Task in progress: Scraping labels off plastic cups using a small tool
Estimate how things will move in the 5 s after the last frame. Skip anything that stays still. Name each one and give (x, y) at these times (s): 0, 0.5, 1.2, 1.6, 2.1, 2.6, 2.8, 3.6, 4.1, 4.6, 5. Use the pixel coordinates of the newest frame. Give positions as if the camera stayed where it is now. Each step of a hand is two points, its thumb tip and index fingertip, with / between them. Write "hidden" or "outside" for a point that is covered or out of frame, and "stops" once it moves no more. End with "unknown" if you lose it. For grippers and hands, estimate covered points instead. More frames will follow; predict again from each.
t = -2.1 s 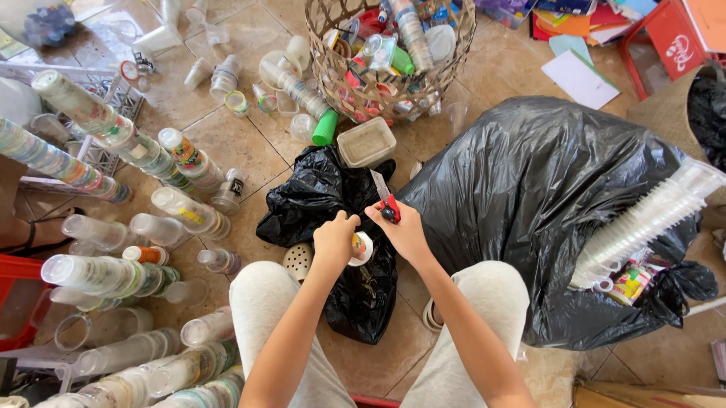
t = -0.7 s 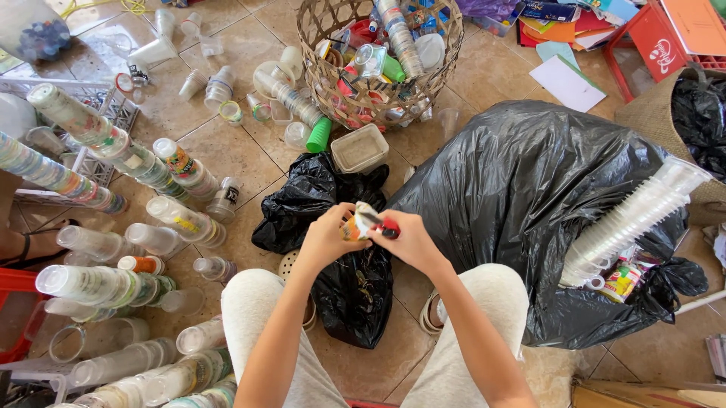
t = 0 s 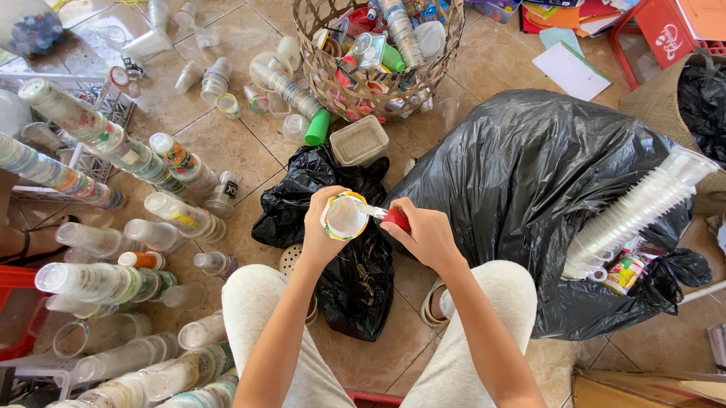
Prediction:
white plastic cup with orange label: (344, 216) (350, 215) (364, 220) (372, 224) (378, 233) (372, 230) (371, 231) (339, 222) (343, 209) (368, 233) (378, 214)
red utility knife: (395, 219) (396, 225) (398, 224) (402, 222) (397, 219) (394, 212) (394, 210) (385, 213) (399, 223) (415, 226) (440, 212)
left hand: (365, 217)/(346, 192) (369, 224)/(349, 188) (376, 229)/(368, 195) (382, 235)/(376, 199) (391, 250)/(374, 223) (382, 251)/(369, 218) (378, 252)/(367, 219) (354, 238)/(340, 205) (364, 223)/(344, 192) (369, 221)/(369, 208) (387, 230)/(373, 191)
right hand: (384, 224)/(395, 210) (388, 234)/(384, 201) (388, 226)/(379, 202) (374, 226)/(397, 181) (392, 214)/(397, 182) (380, 211)/(396, 193) (375, 212)/(395, 199) (377, 226)/(383, 207) (405, 207)/(386, 198) (377, 248)/(401, 191) (404, 208)/(425, 180)

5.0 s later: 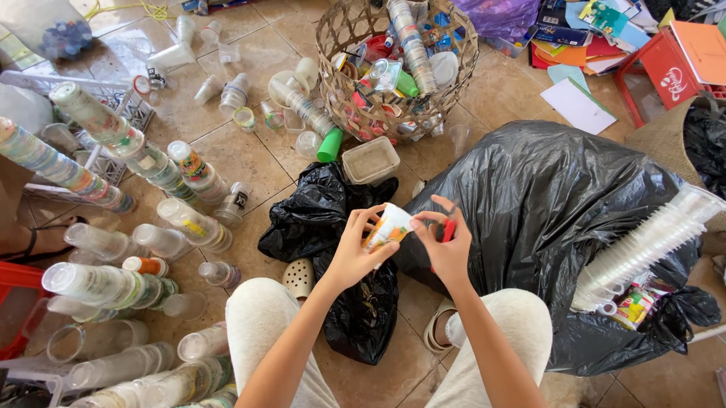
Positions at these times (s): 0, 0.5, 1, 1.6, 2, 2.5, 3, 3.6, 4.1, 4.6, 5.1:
white plastic cup with orange label: (388, 229) (380, 213) (373, 221) (362, 221) (364, 222) (371, 225) (371, 227) (364, 211) (361, 212) (363, 216) (361, 229)
red utility knife: (448, 230) (437, 235) (437, 238) (415, 236) (413, 236) (425, 236) (429, 236) (420, 237) (414, 238) (419, 232) (409, 226)
left hand: (397, 245)/(384, 206) (396, 228)/(371, 196) (404, 230)/(369, 206) (394, 222)/(366, 199) (394, 223)/(367, 200) (401, 240)/(385, 213) (402, 247)/(382, 214) (393, 231)/(371, 197) (396, 236)/(362, 194) (391, 235)/(364, 202) (380, 254)/(364, 217)
right hand: (414, 224)/(435, 198) (416, 221)/(427, 202) (446, 215)/(420, 200) (410, 233)/(400, 209) (409, 235)/(400, 211) (420, 234)/(430, 190) (421, 237)/(431, 191) (414, 239)/(408, 205) (413, 238)/(398, 214) (420, 231)/(407, 207) (413, 227)/(403, 206)

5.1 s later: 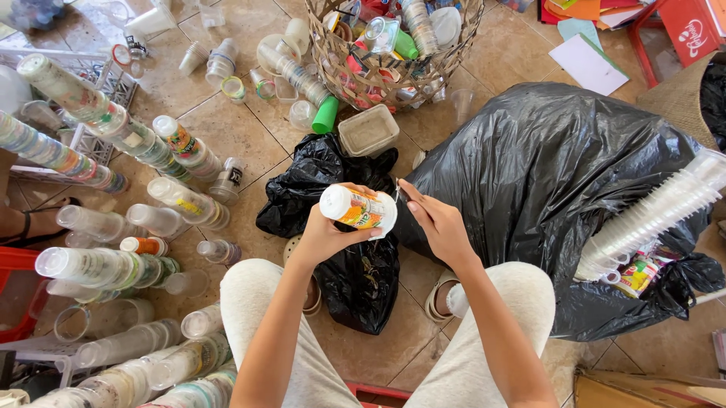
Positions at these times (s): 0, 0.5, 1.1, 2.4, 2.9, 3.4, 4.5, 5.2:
white plastic cup with orange label: (358, 209) (323, 204) (320, 200) (364, 202) (359, 215) (357, 214) (352, 202) (349, 203)
red utility knife: (410, 204) (394, 215) (384, 215) (418, 220) (405, 220) (405, 222) (409, 217) (404, 221)
left hand: (379, 234)/(362, 196) (350, 237)/(333, 189) (350, 225)/(326, 184) (386, 221)/(356, 179) (383, 219)/(354, 190) (379, 218)/(353, 188) (381, 233)/(361, 192) (376, 233)/(357, 188)
right hand: (414, 205)/(403, 183) (385, 212)/(379, 200) (373, 225)/(376, 220) (395, 212)/(395, 206) (399, 217)/(391, 187) (405, 214)/(389, 190) (412, 217)/(397, 191) (406, 219)/(391, 195)

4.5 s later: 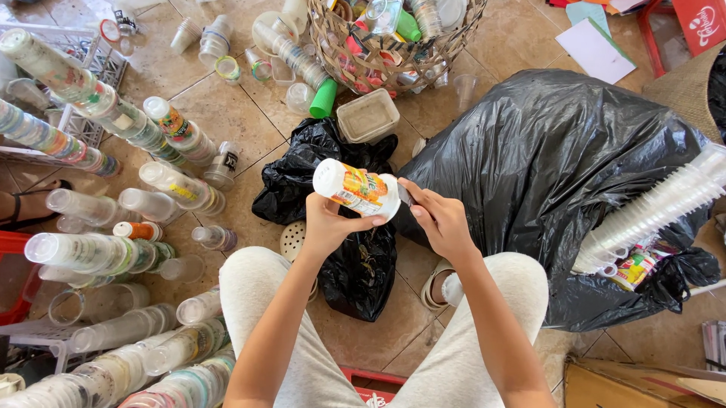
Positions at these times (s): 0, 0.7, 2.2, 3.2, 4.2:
white plastic cup with orange label: (356, 189) (354, 190) (348, 190) (316, 167) (355, 197)
red utility knife: (415, 205) (411, 210) (409, 212) (392, 210) (412, 221)
left hand: (385, 221)/(366, 179) (381, 221)/(362, 175) (375, 220)/(357, 174) (349, 202)/(323, 165) (370, 204)/(358, 171)
right hand: (418, 206)/(403, 179) (413, 208)/(398, 183) (407, 215)/(392, 197) (379, 222)/(376, 211) (407, 192)/(388, 178)

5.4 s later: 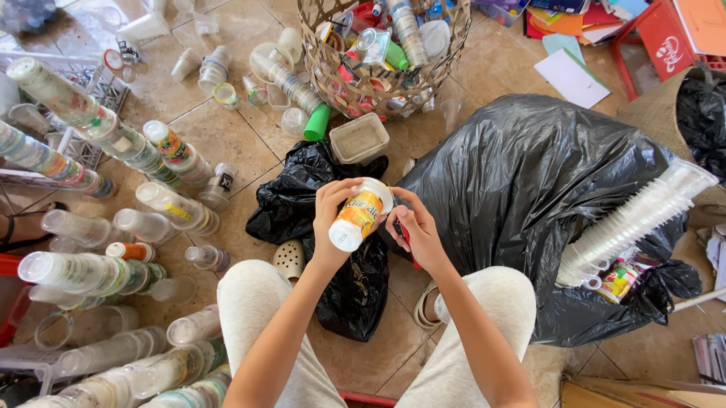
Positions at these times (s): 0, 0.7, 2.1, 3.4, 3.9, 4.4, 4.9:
white plastic cup with orange label: (361, 213) (349, 205) (334, 196) (349, 196) (360, 207) (347, 196) (352, 197)
red utility knife: (405, 232) (402, 223) (396, 221) (392, 217) (405, 217) (392, 216) (397, 215)
left hand: (384, 213)/(358, 189) (372, 218)/(353, 188) (371, 213)/(343, 182) (380, 225)/(351, 192) (388, 237)/(359, 203) (379, 224)/(349, 194) (379, 227)/(354, 195)
right hand: (404, 207)/(392, 189) (397, 212)/(388, 193) (390, 224)/(381, 215) (389, 220)/(391, 222) (403, 208)/(398, 216) (396, 219)/(392, 227) (399, 214)/(393, 225)

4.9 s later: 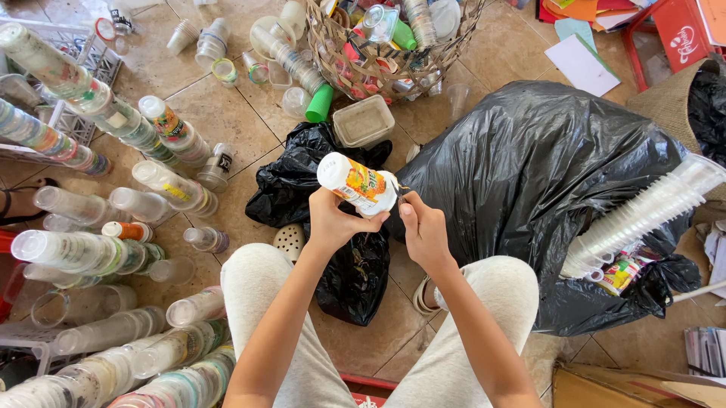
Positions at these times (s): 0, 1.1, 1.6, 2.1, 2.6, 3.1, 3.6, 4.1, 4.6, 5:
white plastic cup with orange label: (357, 184) (371, 195) (362, 189) (375, 186) (367, 178) (350, 178) (368, 195) (352, 182) stops
red utility knife: (405, 204) (415, 200) (418, 195) (422, 208) (421, 211) (401, 212) (418, 200) (403, 213) stops
left hand: (385, 215)/(360, 181) (397, 232)/(377, 188) (387, 221)/(369, 170) (394, 213)/(379, 165) (400, 214)/(376, 171) (392, 213)/(364, 184) (408, 225)/(380, 189) (393, 216)/(366, 183) (389, 216)/(358, 183) (390, 215)/(355, 179)
right hand: (408, 202)/(400, 214) (424, 188)/(408, 201) (417, 190)/(404, 198) (402, 195)/(402, 195) (403, 200)/(401, 201) (414, 208)/(397, 213) (426, 200)/(415, 204) (416, 211)/(403, 218) stops

